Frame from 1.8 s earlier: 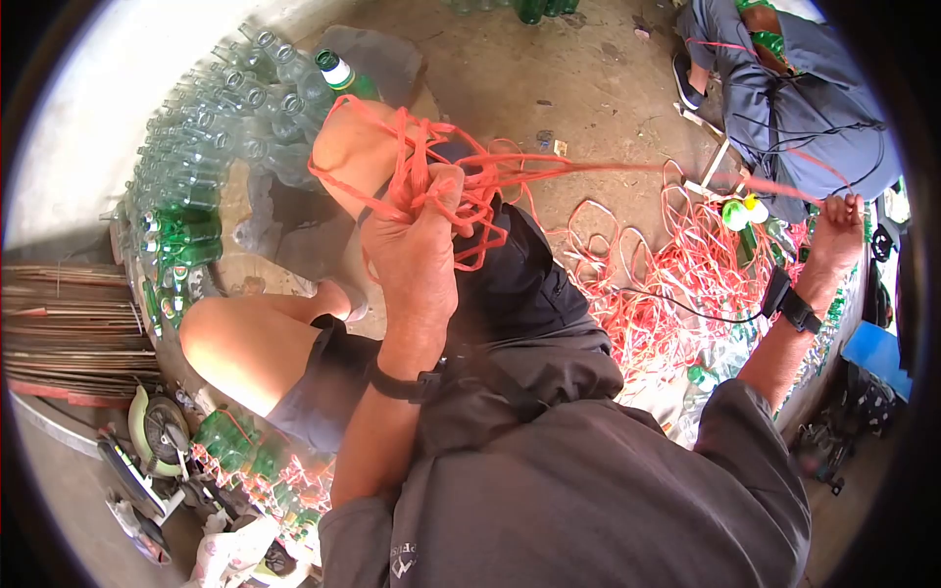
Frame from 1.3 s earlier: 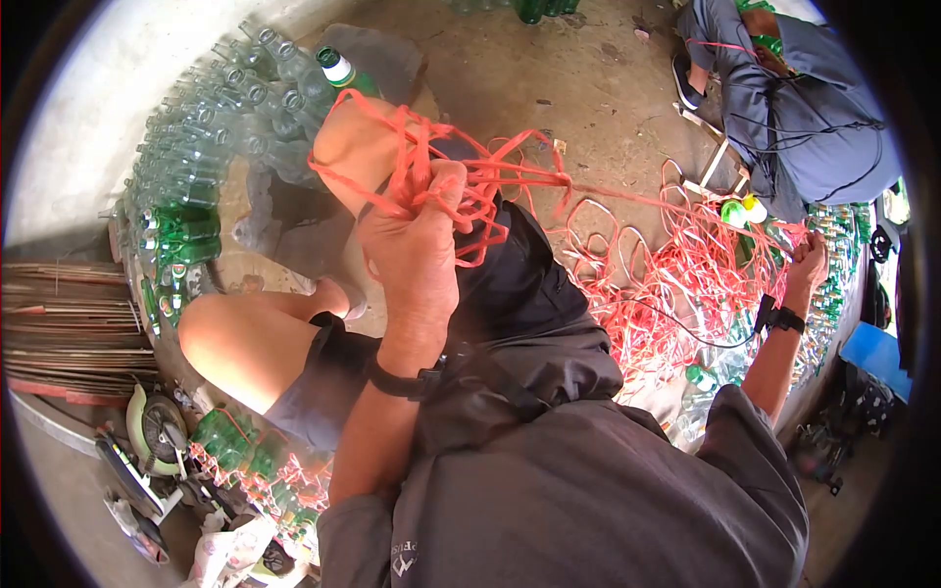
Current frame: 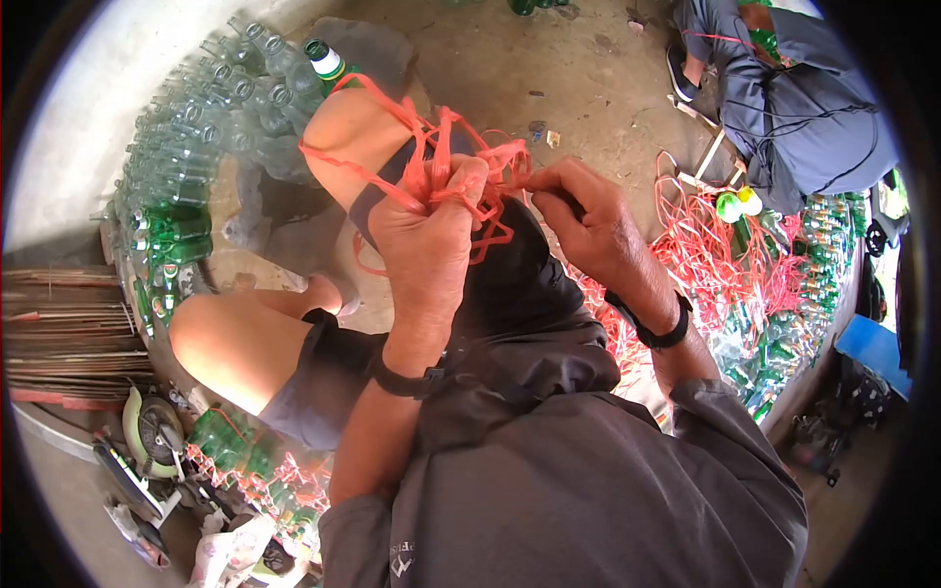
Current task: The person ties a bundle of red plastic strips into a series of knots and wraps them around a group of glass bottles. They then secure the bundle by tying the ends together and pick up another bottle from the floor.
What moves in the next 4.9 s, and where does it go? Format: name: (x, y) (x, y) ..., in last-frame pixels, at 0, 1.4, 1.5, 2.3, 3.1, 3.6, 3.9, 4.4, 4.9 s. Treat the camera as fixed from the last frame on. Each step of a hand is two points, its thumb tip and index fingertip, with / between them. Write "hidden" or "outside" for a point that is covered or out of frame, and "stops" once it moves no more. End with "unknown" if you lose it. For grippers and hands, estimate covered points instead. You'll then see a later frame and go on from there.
long red plastic strip: (441, 159) (494, 182) (492, 182) (537, 139) (605, 83) (654, 71) (647, 73) (590, 74) (509, 100)
left hand: (476, 170)/(476, 161) (462, 172)/(473, 171) (427, 160)/(444, 163) (581, 174)/(573, 165) (441, 146)/(431, 112) (396, 126)/(418, 122) (332, 105)/(365, 94) (329, 80)/(363, 58) (385, 54)/(410, 29)
right hand: (541, 196)/(531, 186) (757, 116)/(740, 115) (768, 111)/(755, 113) (530, 219)/(519, 150) (672, 27)/(652, 20) (759, 27)/(743, 15) (742, 47)/(734, 41) (697, 61)/(692, 53) (568, 102)/(564, 74)

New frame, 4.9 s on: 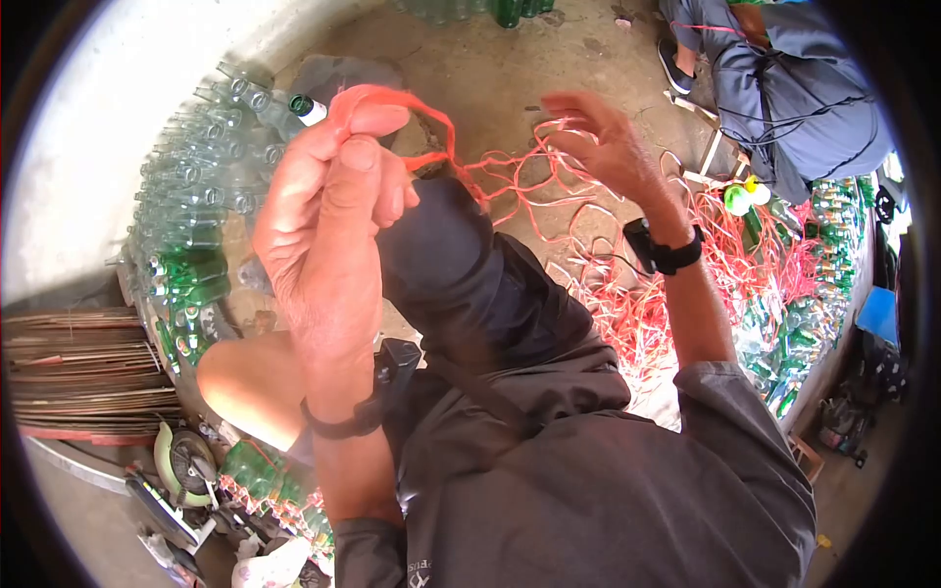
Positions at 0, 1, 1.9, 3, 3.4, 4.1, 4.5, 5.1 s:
long red plastic strip: (478, 176) (528, 100) (607, 119) (447, 189) (370, 150) (242, 124) (204, 77) (351, 101)
left hand: (348, 148)/(368, 113) (365, 148)/(365, 143) (427, 170)/(408, 180) (438, 223)/(432, 224) (268, 315)/(278, 325) (141, 283)/(162, 282) (123, 206)/(134, 200) (232, 215)/(240, 217)
right hand: (557, 130)/(551, 100) (681, 103)/(674, 115) (815, 124)/(811, 139) (469, 224)/(482, 210) outside outside outside (370, 84)/(385, 88)

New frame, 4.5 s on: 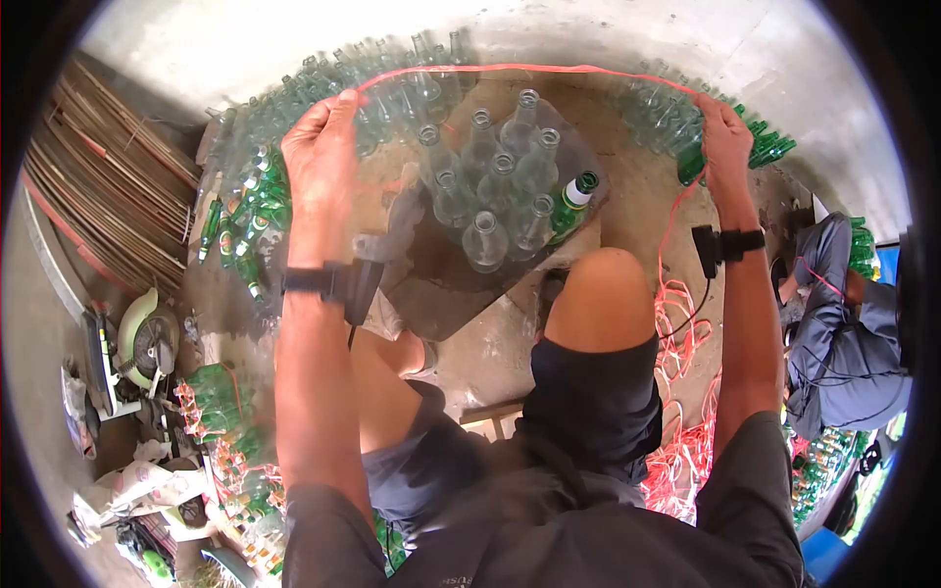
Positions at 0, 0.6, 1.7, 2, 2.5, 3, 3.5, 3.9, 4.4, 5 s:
long red plastic strip: (529, 68) (576, 182) (563, 237) (548, 242) (551, 243) (558, 241) (546, 252) (514, 283) (500, 291) (495, 283)
left hand: (349, 94)/(361, 100) (397, 186)/(401, 193) (437, 240)/(447, 247) (437, 241)/(445, 247) (437, 259)/(444, 264) (451, 275)/(455, 282) (465, 278)/(467, 279) (474, 280)/(478, 282) (485, 283)/(492, 288) (479, 283)/(484, 288)
right hand: (703, 98)/(694, 102) (592, 178)/(598, 188) (555, 266)/(561, 261) (527, 280)/(532, 283) (528, 258)/(527, 263) (545, 253)/(541, 265) (526, 268)/(526, 278) (490, 305)/(491, 323) (464, 322)/(459, 333) (485, 295)/(488, 308)

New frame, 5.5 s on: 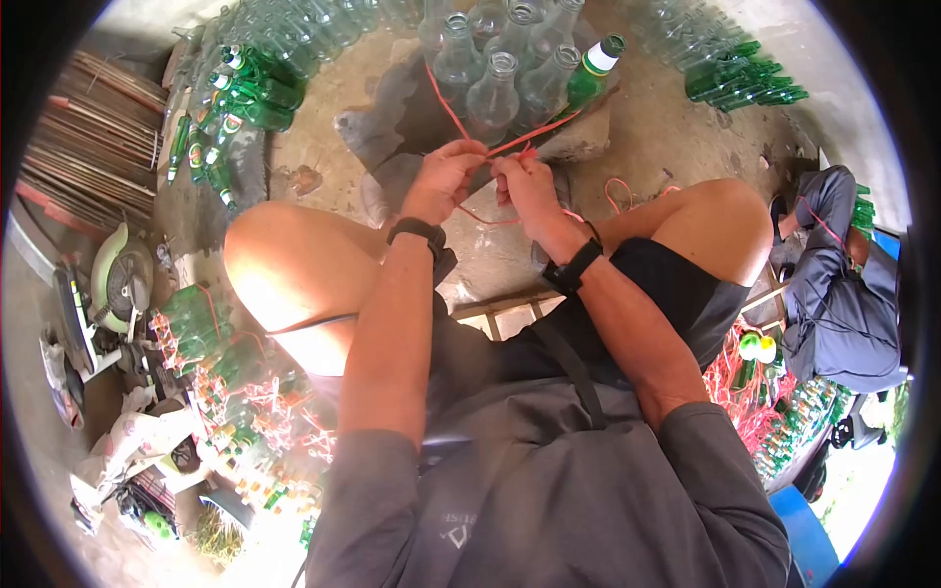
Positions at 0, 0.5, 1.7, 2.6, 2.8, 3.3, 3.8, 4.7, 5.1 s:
long red plastic strip: (497, 150) (503, 143) (500, 142) (490, 141) (487, 142) stops
left hand: (484, 155)/(485, 149) (489, 152)/(489, 155) (476, 139)/(473, 142) (481, 141)/(478, 143) (483, 145)/(479, 148) (485, 147)/(478, 152) (478, 152)/(474, 160) (468, 143)/(472, 158) (476, 154)/(477, 172)
right hand: (501, 160)/(497, 171) (501, 149)/(497, 162) (510, 149)/(507, 153) (490, 166)/(483, 174) (484, 169)/(481, 179) (489, 150)/(485, 161) (483, 143)/(480, 153) stops

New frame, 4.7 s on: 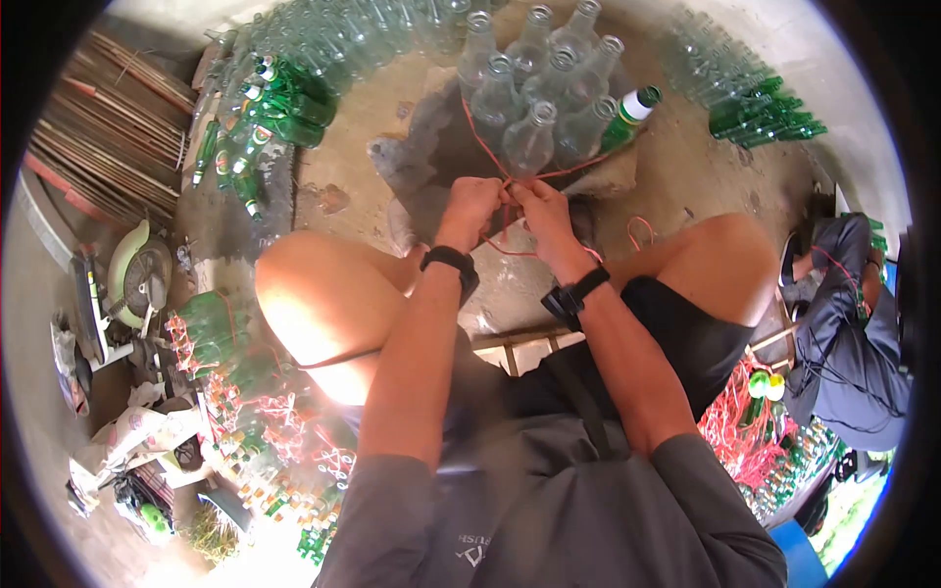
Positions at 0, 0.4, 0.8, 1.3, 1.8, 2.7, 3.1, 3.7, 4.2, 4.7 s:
left hand: (500, 182)/(503, 197) (507, 193)/(508, 211) (505, 189)/(505, 191) (503, 188)/(502, 186) (505, 189)/(504, 185) (508, 185)/(505, 182) (515, 187)/(514, 178) (514, 189)/(512, 185) (511, 188)/(508, 183) (510, 186)/(502, 183)

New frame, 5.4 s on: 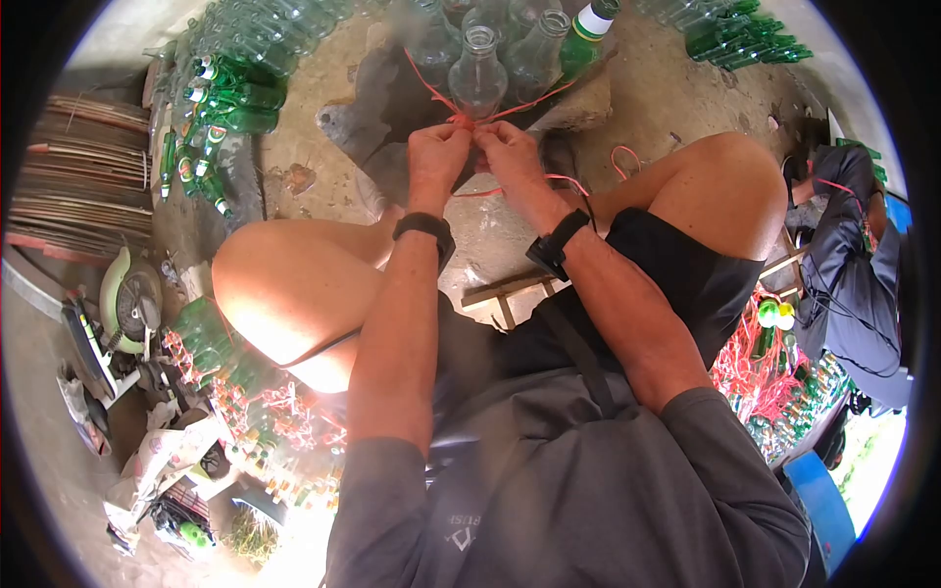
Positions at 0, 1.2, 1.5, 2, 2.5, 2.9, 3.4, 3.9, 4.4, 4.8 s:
left hand: (465, 130)/(464, 129) (468, 132)/(463, 129) (467, 133)/(463, 125) (474, 136)/(466, 129) (475, 133)/(471, 136) (474, 134)/(471, 139) (474, 136)/(472, 143) (457, 132)/(456, 133) (446, 129)/(444, 133) (450, 134)/(448, 139)
right hand: (479, 132)/(473, 136) (479, 132)/(473, 137) (479, 132)/(476, 136) (480, 132)/(480, 136) (484, 133)/(479, 134) (484, 130)/(476, 134) (484, 128)/(474, 134) (491, 124)/(477, 130) (497, 119)/(486, 127) (484, 128)/(476, 131)

